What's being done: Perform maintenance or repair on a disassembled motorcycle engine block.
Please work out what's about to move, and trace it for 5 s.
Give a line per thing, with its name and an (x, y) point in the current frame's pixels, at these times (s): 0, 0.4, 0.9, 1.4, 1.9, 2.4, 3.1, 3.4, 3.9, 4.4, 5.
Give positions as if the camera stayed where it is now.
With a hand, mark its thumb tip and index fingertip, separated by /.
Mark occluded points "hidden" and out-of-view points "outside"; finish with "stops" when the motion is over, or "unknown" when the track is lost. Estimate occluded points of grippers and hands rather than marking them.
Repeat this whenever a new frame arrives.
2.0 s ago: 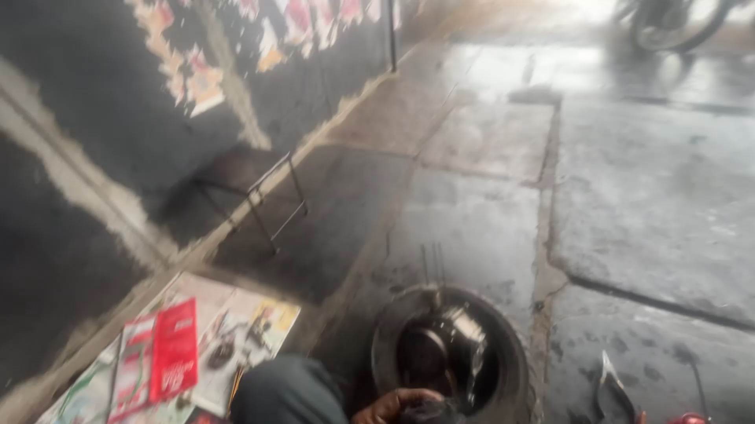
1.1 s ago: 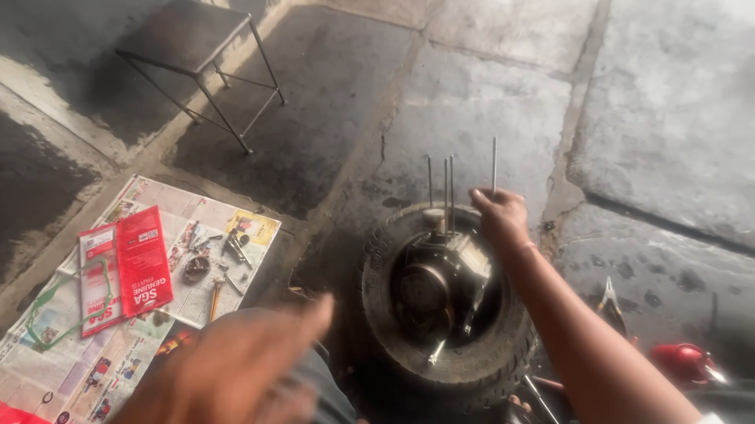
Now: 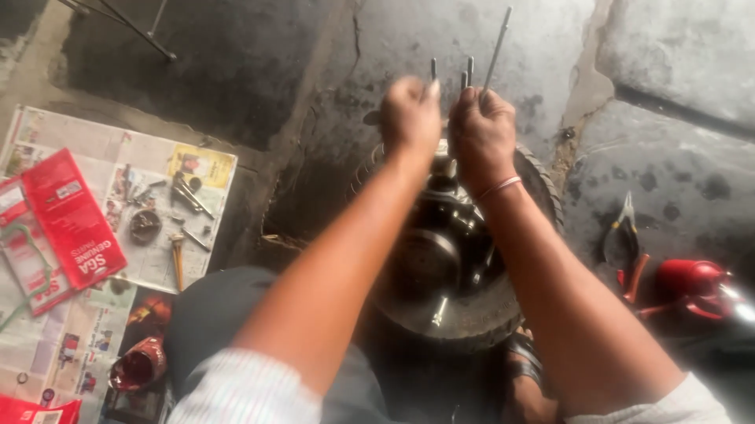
engine crankcase with piston and studs: (436, 227) (440, 238) (435, 237) (432, 245) (433, 248) (459, 277) (484, 286) (541, 285) (580, 307) (570, 310) (600, 325)
long silver threaded stud: (491, 73) (494, 88) (494, 73) (506, 68) (534, 126) (604, 175) (657, 192) outside outside outside outside
worn MRF scooter tire: (454, 241) (454, 241) (454, 241) (454, 241) (454, 241) (454, 241) (454, 241) (454, 241) (454, 241) (454, 241) (510, 259)
left hand: (430, 100)/(420, 101) (453, 335)/(433, 322) (444, 333)/(434, 325) (450, 358)/(438, 349) (446, 359)/(438, 349) (502, 140)/(530, 163) (542, 152)/(572, 171) (560, 182)/(612, 181) (596, 250)/(639, 267) (524, 205)/(537, 209) (447, 288)/(449, 288)
right hand: (466, 84)/(456, 113) (468, 98)/(458, 120) (467, 86)/(457, 108) (472, 88)/(455, 110) (490, 143)/(473, 158) (547, 198)/(526, 233) (584, 216)/(562, 247) (713, 227)/(676, 276) (747, 259)/(728, 311) outside/(735, 366) outside

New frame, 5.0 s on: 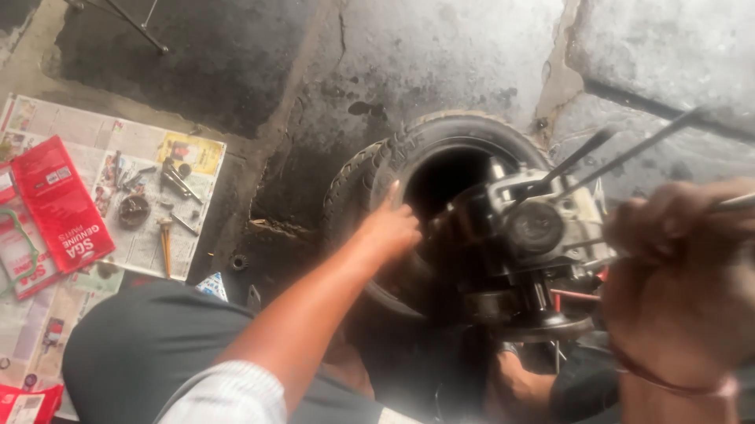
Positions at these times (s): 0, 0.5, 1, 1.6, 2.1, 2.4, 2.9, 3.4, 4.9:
engine crankcase with piston and studs: (523, 244) (515, 256) (485, 297) (518, 334) (554, 335) (553, 343) (576, 316) (585, 320) (603, 322)
long silver threaded stud: (725, 206) (717, 208) (706, 211) outside outside outside outside outside hidden
worn MRF scooter tire: (460, 214) (415, 243) stops
left hand: (404, 244)/(407, 244) (363, 279)/(363, 277) (423, 176)/(427, 159) (606, 248)/(639, 240) (610, 214)/(646, 248) (564, 279)/(596, 200) (527, 341)/(571, 219) (543, 343)/(585, 232) (553, 352)/(581, 235)
right hand: (728, 205)/(675, 248) (722, 192)/(688, 218) (641, 216)/(581, 265) (710, 353)/(649, 346) outside outside outside outside outside

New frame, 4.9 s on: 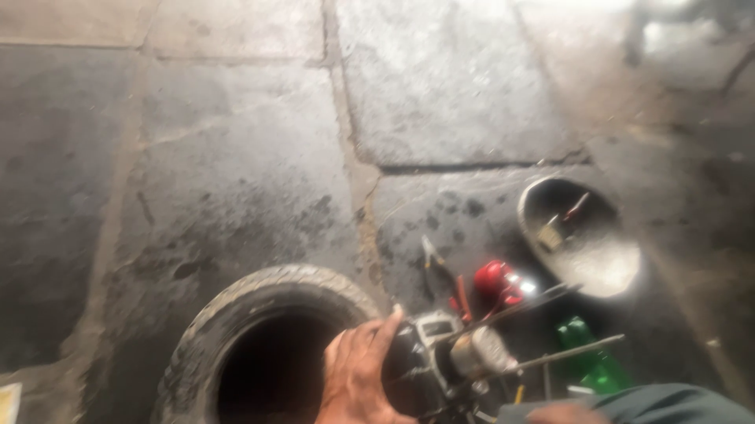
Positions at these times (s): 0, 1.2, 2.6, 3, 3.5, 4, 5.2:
engine crankcase with piston and studs: (439, 365) (438, 380) stops
long silver threaded stud: hidden (556, 280) (578, 380) (571, 376) (549, 373) (559, 362) (555, 360)
left hand: (423, 412)/(394, 307) outside/(398, 318) outside/(399, 318) stops
right hand: (630, 407)/(626, 387) (570, 306)/(562, 283) (573, 417)/(557, 385) (572, 413)/(547, 376) (570, 388)/(539, 365) (634, 364)/(609, 347) (628, 352)/(608, 328)

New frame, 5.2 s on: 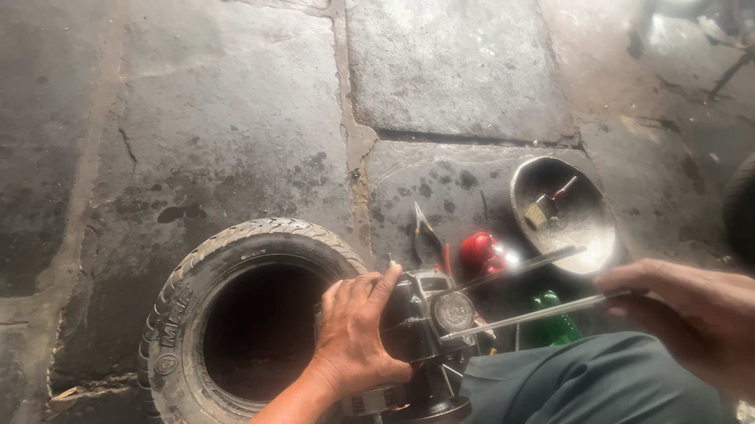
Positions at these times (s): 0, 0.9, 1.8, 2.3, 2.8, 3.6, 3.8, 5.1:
engine crankcase with piston and studs: (423, 330) (422, 329) (418, 309) (416, 305) (431, 317) (428, 322) stops
long silver threaded stud: (543, 313) (537, 313) (547, 316) (546, 316) (542, 306) (531, 300) stops
left hand: (405, 371)/(393, 267) (405, 369)/(394, 265) (386, 305)/(387, 267) (389, 302)/(388, 262) (413, 353)/(402, 255) stops
right hand: (614, 308)/(597, 286) (604, 298)/(612, 300) (611, 305)/(623, 299) (607, 302)/(629, 301) (615, 294)/(609, 280) (607, 292)/(623, 291) (620, 297)/(608, 279) (610, 296)/(609, 282)

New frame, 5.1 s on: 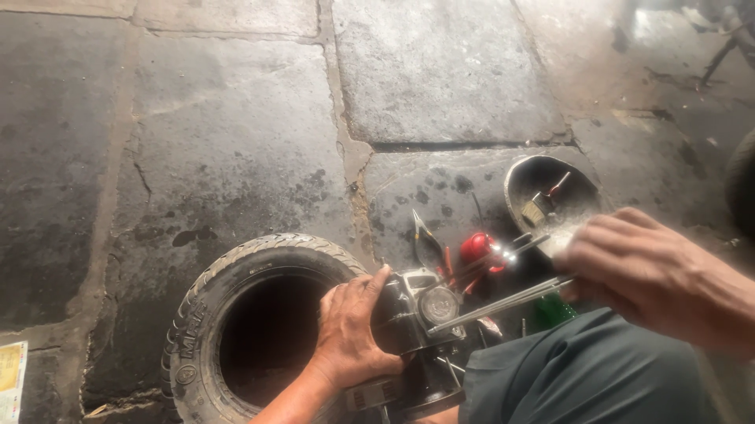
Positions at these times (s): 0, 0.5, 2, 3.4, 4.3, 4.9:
engine crankcase with piston and studs: (413, 329) (411, 327) (412, 317) (403, 300) (478, 346) (463, 350)
long silver threaded stud: (505, 303) (498, 306) (498, 300) (507, 266) (481, 287) (473, 286)
left hand: (400, 362)/(382, 266) (399, 364)/(381, 267) (400, 359)/(382, 263) (400, 335)/(374, 248) (507, 246)/(503, 243) (470, 232)/(489, 233)
right hand: (574, 288)/(574, 275) (568, 288)/(596, 294) (568, 281)/(561, 269) (532, 243)/(521, 251) (503, 265)/(499, 252) (487, 256)/(491, 245)

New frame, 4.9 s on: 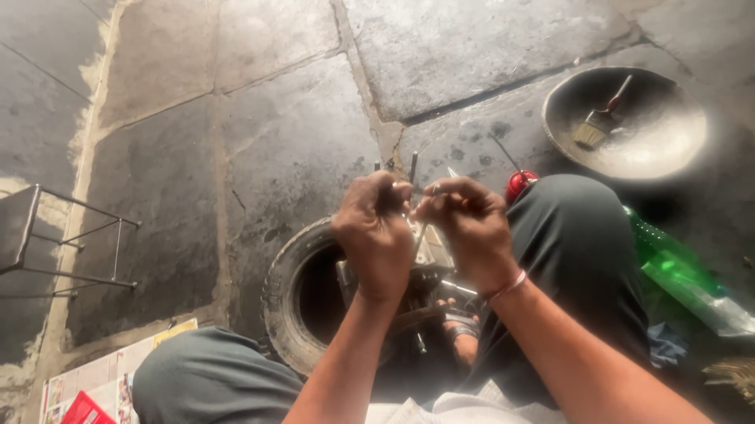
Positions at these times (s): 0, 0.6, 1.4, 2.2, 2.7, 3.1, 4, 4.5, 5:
engine crankcase with piston and studs: (409, 280) (400, 280) (399, 276) (394, 267) (395, 271) (394, 265) (399, 267) stops
long silver threaded stud: (421, 230) (414, 229) (418, 229) (444, 224) (459, 224) (455, 218) (453, 225) stops
left hand: (389, 185)/(401, 183) (395, 191)/(364, 163) (401, 205)/(388, 168) (400, 299)/(376, 209) (405, 287)/(378, 217) (389, 281)/(378, 217) (385, 284)/(381, 216) stops
right hand: (429, 202)/(429, 192) (423, 188)/(416, 189) (433, 188)/(428, 188) (430, 179)/(418, 180) (440, 193)/(445, 192) (482, 190)/(489, 170) (459, 189)/(472, 190) (485, 174)/(462, 184) (467, 185)/(494, 193)

